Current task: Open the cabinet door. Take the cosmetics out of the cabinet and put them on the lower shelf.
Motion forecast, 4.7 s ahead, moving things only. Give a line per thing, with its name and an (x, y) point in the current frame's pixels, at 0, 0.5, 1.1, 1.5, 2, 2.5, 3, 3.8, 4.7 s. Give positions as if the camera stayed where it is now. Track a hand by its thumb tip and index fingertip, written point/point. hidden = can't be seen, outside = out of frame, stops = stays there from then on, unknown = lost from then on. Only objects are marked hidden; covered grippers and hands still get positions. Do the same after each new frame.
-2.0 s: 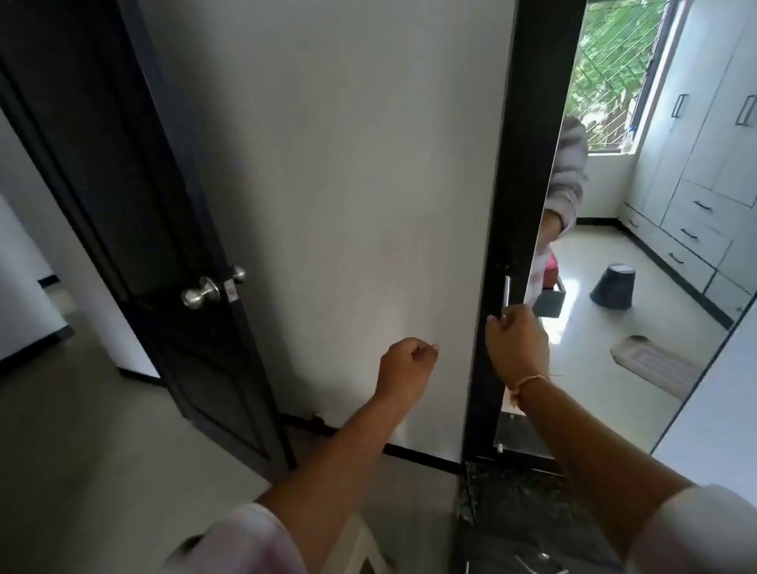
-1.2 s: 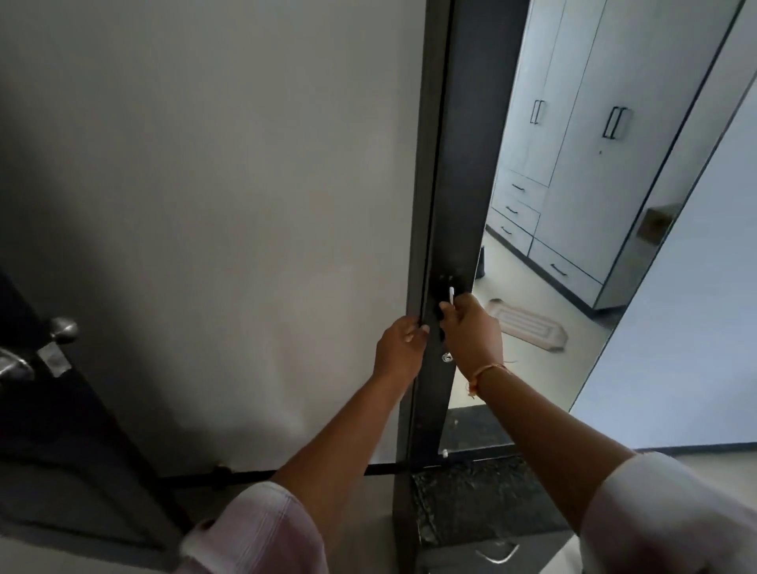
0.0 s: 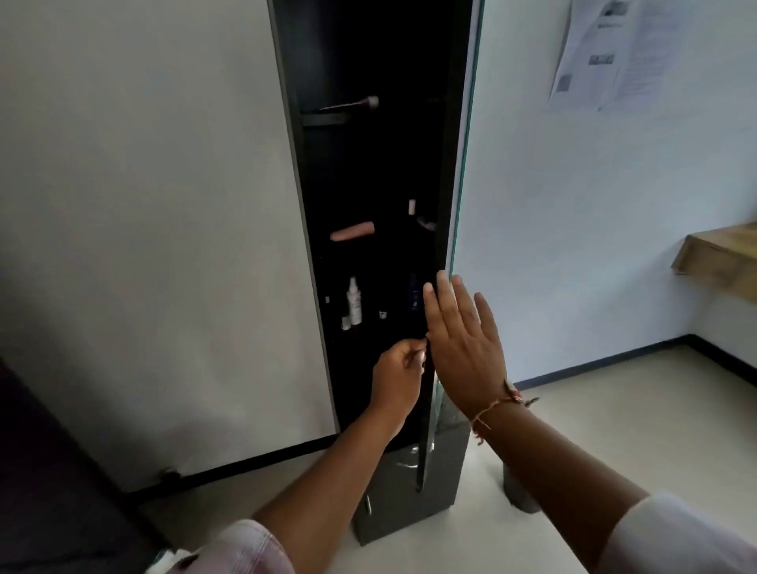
black mirrored cabinet door: (450, 225) (536, 212) (553, 186) (554, 188) (515, 81) stops
small orange lip balm: hidden (437, 102) (437, 102) (437, 102) (437, 102) (437, 102) (430, 101) (420, 101) (396, 112)
left hand: (421, 350)/(434, 343) (518, 340)/(510, 303) (546, 325)/(549, 261) (530, 315)/(533, 258) (436, 269)/(421, 221) (380, 169)/(364, 131) (359, 96)/(344, 97) (347, 100)/(349, 112) (339, 118)/(346, 114)
right hand: (440, 332)/(437, 284) (540, 334)/(550, 286) (566, 323)/(595, 271) (529, 308)/(566, 266) (442, 262)/(474, 226) (393, 161)/(425, 134) (411, 92)/(435, 94) (416, 98)/(424, 96) (395, 106)/(393, 109)

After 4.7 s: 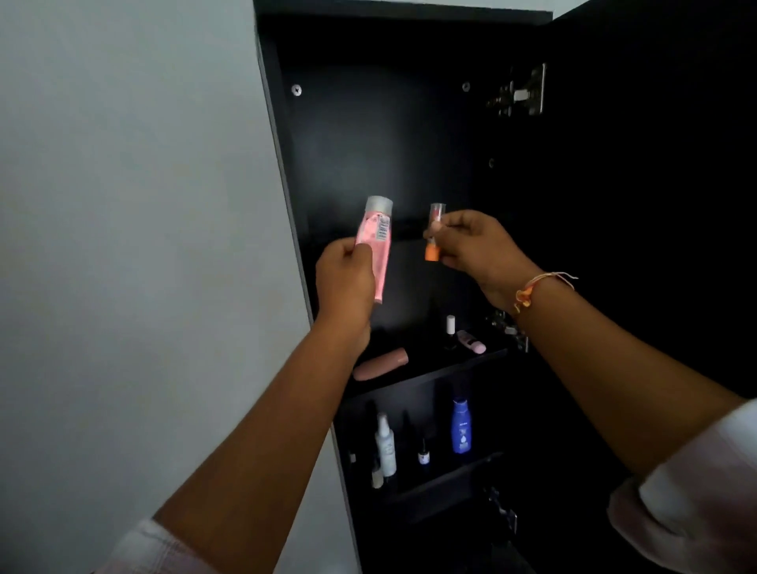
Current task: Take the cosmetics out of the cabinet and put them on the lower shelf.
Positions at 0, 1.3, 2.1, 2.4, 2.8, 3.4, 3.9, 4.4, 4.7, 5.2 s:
pink tube with white cap: (375, 246) outside outside outside outside outside stops
small orange lip balm: (435, 232) outside outside outside outside outside stops
peach-pink oval bottle: (381, 365) (381, 365) (381, 365) (381, 365) (381, 365) (381, 365) (381, 365) (396, 358) stops
nail polish with white cap: (451, 329) (451, 329) (451, 329) (451, 329) (451, 329) (451, 329) (451, 329) (451, 329) (446, 327) (438, 349)
left hand: (365, 247)/(372, 240) outside outside outside outside (404, 557)/(388, 546) (426, 377)/(413, 365) (410, 360)/(391, 340) (402, 363)/(395, 349) (412, 353)/(391, 344)
right hand: (434, 226)/(431, 228) outside outside outside outside (425, 539)/(430, 526) (445, 370)/(449, 362) (445, 333)/(458, 321) (444, 329)/(448, 324) (431, 351)/(435, 346)

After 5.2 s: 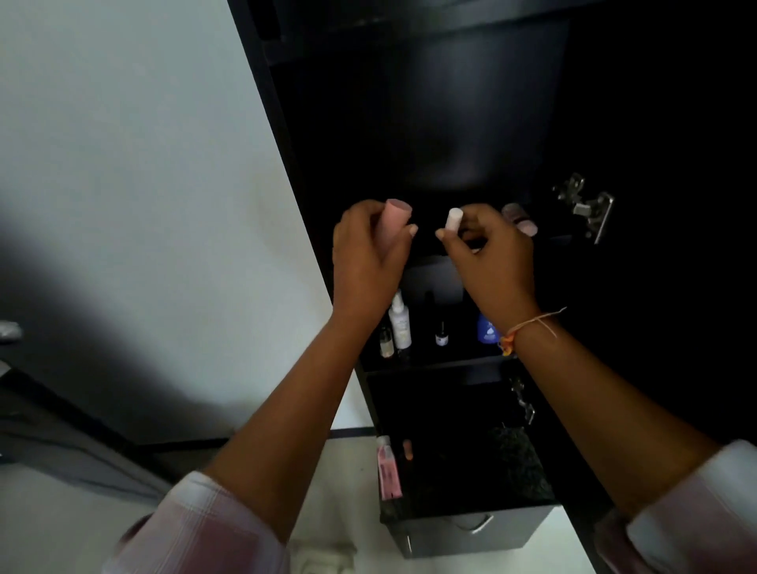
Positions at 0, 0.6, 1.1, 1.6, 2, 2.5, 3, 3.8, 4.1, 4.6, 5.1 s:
peach-pink oval bottle: (390, 225) (383, 443) (382, 434) (388, 451) (390, 471) (396, 473) stops
nail polish with white cap: (454, 224) (442, 457) (420, 477) (416, 476) stops
small pale pink bottle: (520, 219) (520, 219) (520, 219) (520, 219) (520, 219) (520, 219) (520, 219) (520, 219) (520, 219) (521, 227) (495, 259)
left hand: (410, 224)/(388, 209) (384, 421)/(370, 434) (376, 427)/(368, 441) (380, 449)/(382, 462) (387, 472)/(395, 494) (393, 475)/(391, 487) (389, 469)/(378, 474) (443, 333)/(425, 321) (502, 252)/(498, 212) (524, 246)/(529, 238) (487, 260)/(489, 241)
right hand: (443, 225)/(452, 219) (431, 467)/(437, 457) (415, 481)/(412, 473) (413, 481)/(409, 472) (412, 479)/(412, 467) (413, 488)/(413, 468) (426, 479)/(425, 458) (462, 333)/(477, 314) (514, 271)/(531, 250) (555, 263)/(554, 233) (496, 286)/(505, 253)

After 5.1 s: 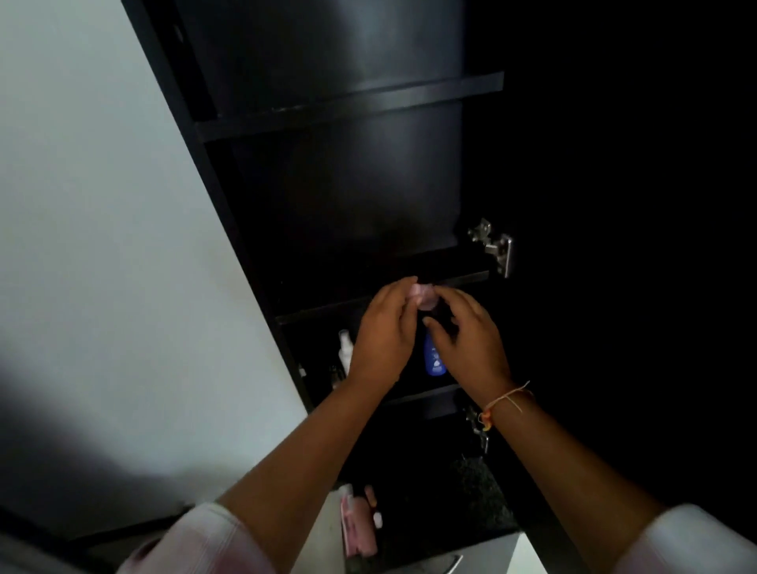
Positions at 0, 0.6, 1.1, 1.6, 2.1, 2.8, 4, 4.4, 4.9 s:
small pale pink bottle: (423, 296) (388, 459) (403, 536) (390, 536) stops
small beige bottle with black cap: (339, 384) (339, 384) (339, 384) (339, 384) (339, 384) (339, 384) (349, 447) (367, 462) (372, 474)
small bottle with thin black cap: (394, 374) (394, 374) (394, 374) (394, 374) (394, 374) (394, 374) (395, 455) (393, 486) (388, 497)
left hand: (415, 298)/(416, 280) (378, 447)/(379, 437) (361, 543)/(357, 529) (365, 546)/(361, 542) (356, 508)/(356, 498) (355, 393)/(338, 377) (362, 445)/(350, 427) (369, 458)/(367, 440) (372, 466)/(377, 454)
right hand: (428, 320)/(433, 290) (393, 468)/(396, 457) (401, 541)/(409, 530) (389, 535)/(398, 529) (393, 510)/(405, 494) (387, 381)/(402, 362) (390, 449)/(396, 440) (397, 488)/(391, 479) (394, 499)/(385, 492)

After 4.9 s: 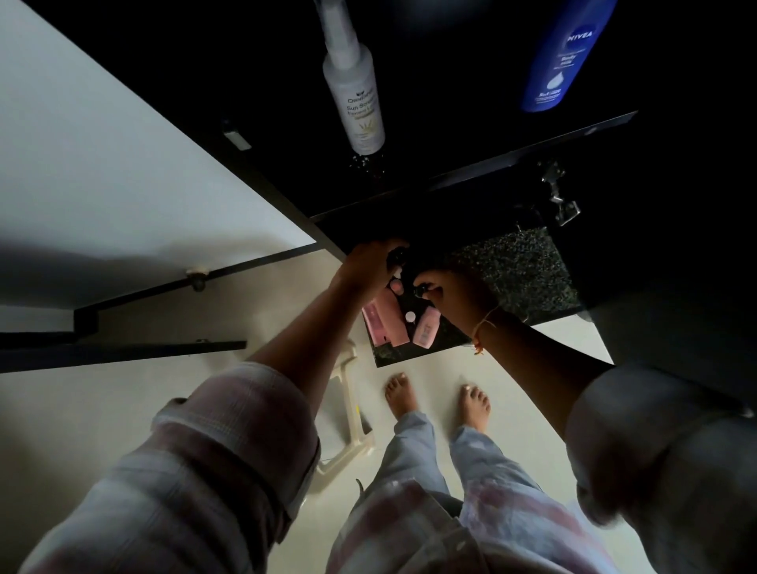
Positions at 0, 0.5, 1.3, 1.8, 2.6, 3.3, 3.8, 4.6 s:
white spray bottle: (354, 89) (354, 89) (354, 89) (348, 81) (397, 200) (442, 348) (440, 352) (453, 323)
blue Nivea lotion bottle: (568, 53) (568, 53) (568, 53) (568, 31) (522, 156) (463, 264) (442, 260) (442, 268)
left hand: (398, 256)/(403, 239) (392, 265)/(405, 246) (394, 216)/(398, 213) (399, 88)/(334, 58) (447, 212)/(409, 196) (467, 365)/(456, 354) (463, 362)/(443, 344) (473, 335)/(451, 319)
right hand: (431, 292)/(417, 284) (427, 291)/(417, 277) (483, 215)/(496, 192) (545, 57)/outside (512, 185)/(549, 133) (460, 283)/(467, 252) (435, 277)/(445, 252) (490, 302)/(477, 276)

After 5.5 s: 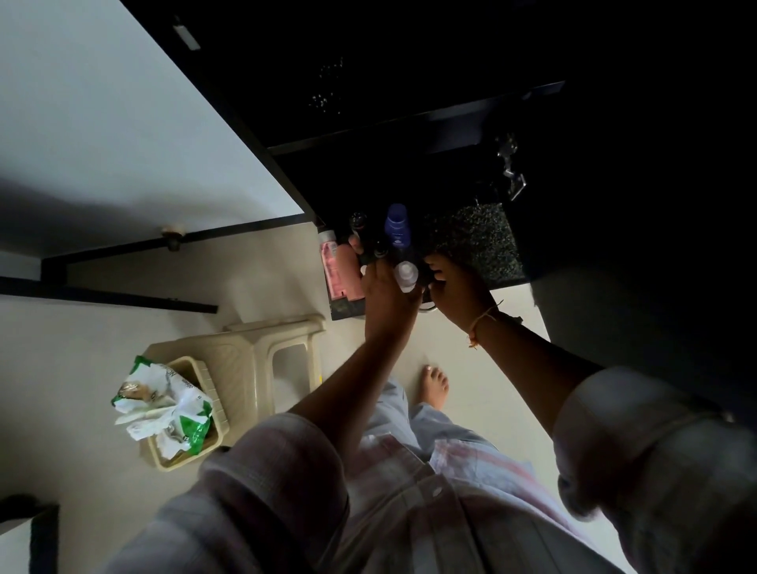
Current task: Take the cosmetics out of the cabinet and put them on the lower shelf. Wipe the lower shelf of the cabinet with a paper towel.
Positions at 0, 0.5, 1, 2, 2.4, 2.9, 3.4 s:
white paper towel: hidden hidden hidden (137, 424) (99, 438) (138, 385) (300, 353)
left hand: (421, 281)/(393, 263) (398, 330)/(374, 302) (261, 387)/(252, 384) (135, 425)/(139, 420) (92, 438)/(89, 437) (119, 379)/(124, 374) (280, 346)/(278, 336)
right hand: (433, 285)/(425, 261) (428, 307)/(442, 295) (271, 376)/(282, 354) (165, 422)/(173, 394) (140, 424)/(145, 394) (140, 378)/(139, 371) (316, 348)/(315, 335)

